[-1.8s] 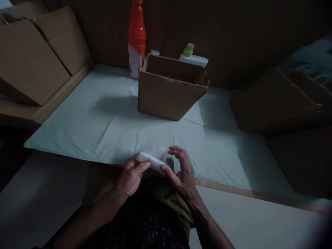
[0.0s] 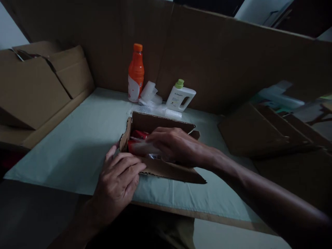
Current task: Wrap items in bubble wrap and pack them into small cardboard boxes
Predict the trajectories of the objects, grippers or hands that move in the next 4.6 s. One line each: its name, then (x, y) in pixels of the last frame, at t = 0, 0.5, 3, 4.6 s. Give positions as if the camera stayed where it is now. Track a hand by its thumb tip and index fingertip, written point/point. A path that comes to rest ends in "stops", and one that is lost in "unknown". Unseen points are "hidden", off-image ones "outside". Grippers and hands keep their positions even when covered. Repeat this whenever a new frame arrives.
small open cardboard box: (161, 151) (160, 150) (90, 82) (92, 86)
small open cardboard box: (249, 131) (249, 131) hidden (260, 133)
left hand: (136, 167)/(147, 167) (135, 168)/(147, 166) (92, 106)/(89, 104) (128, 139)/(124, 133)
right hand: (154, 144)/(146, 146) (146, 152)/(135, 150) unknown

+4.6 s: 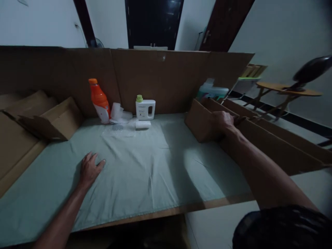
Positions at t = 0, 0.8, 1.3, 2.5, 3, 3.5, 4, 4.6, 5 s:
small open cardboard box: (205, 120) (154, 151) (119, 152) (119, 150) (122, 148) (118, 145) (113, 145) stops
bubble wrap strip: (143, 125) (143, 125) (143, 125) (143, 125) (162, 139) (155, 139) (171, 185) (159, 182) (158, 182)
left hand: (104, 159)/(100, 155) (136, 174)/(130, 157) (104, 168)/(99, 163) (109, 168)/(101, 159) (109, 172)/(98, 159) (101, 169)/(89, 156) (164, 191)/(159, 177) (149, 194)/(152, 184) (149, 194)/(151, 186)
right hand: (204, 111)/(210, 118) (179, 169)/(179, 152) (155, 141)/(149, 136) (149, 160)/(146, 149) (161, 138)/(163, 136) (150, 145)/(151, 144) (175, 169)/(169, 164) (165, 158)/(163, 154) (168, 157)/(165, 155)

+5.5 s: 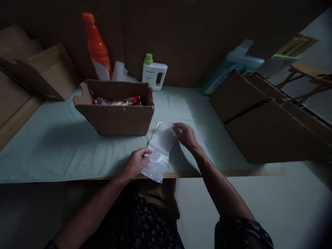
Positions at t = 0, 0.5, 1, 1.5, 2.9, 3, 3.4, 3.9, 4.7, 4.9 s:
bubble wrap strip: (159, 151) (163, 134) (160, 145) (159, 150) (165, 141) (164, 145) (164, 146) (163, 148) (156, 167) (150, 168)
left hand: (149, 159)/(153, 153) (153, 149)/(149, 140) (153, 154)/(152, 146) (154, 155)/(154, 151) (156, 161)/(158, 145) (154, 163)/(159, 150) (155, 156)/(158, 148) (158, 151)/(157, 145) (158, 173)/(157, 162) (153, 177)/(153, 166)
right hand: (173, 129)/(170, 129) (177, 139)/(172, 139) (162, 170)/(158, 170) (160, 177)/(157, 166) (167, 162)/(162, 159) (168, 164)/(163, 160) (166, 166)/(165, 158) (166, 163)/(165, 155) (160, 170)/(161, 153) (151, 168)/(152, 159)

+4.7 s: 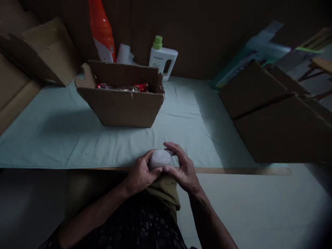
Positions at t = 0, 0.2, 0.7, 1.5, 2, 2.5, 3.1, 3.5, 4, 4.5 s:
small open cardboard box: (123, 96) (123, 96) (123, 96) (124, 95) (126, 96) (126, 97) (132, 97) (11, 96) outside outside
bubble wrap strip: (161, 160) (155, 160) (145, 170) (143, 94) (147, 96) (150, 97) (157, 97) hidden hidden hidden
left hand: (163, 166)/(161, 154) (158, 170)/(158, 158) (136, 182)/(140, 171) (96, 107)/(103, 103) (98, 106)/(104, 102) (92, 117)/(81, 100) (117, 128)/(100, 110) (42, 130)/outside (42, 113)/outside (71, 133)/(57, 125)
right hand: (166, 163)/(167, 145) (156, 160)/(157, 152) (153, 168)/(153, 159) (149, 87)/(138, 90) (151, 102)/(148, 107) (166, 109)/(169, 96) (155, 115)/(159, 105) (64, 97)/(59, 80) (52, 107)/(46, 93) (103, 121)/(97, 118)

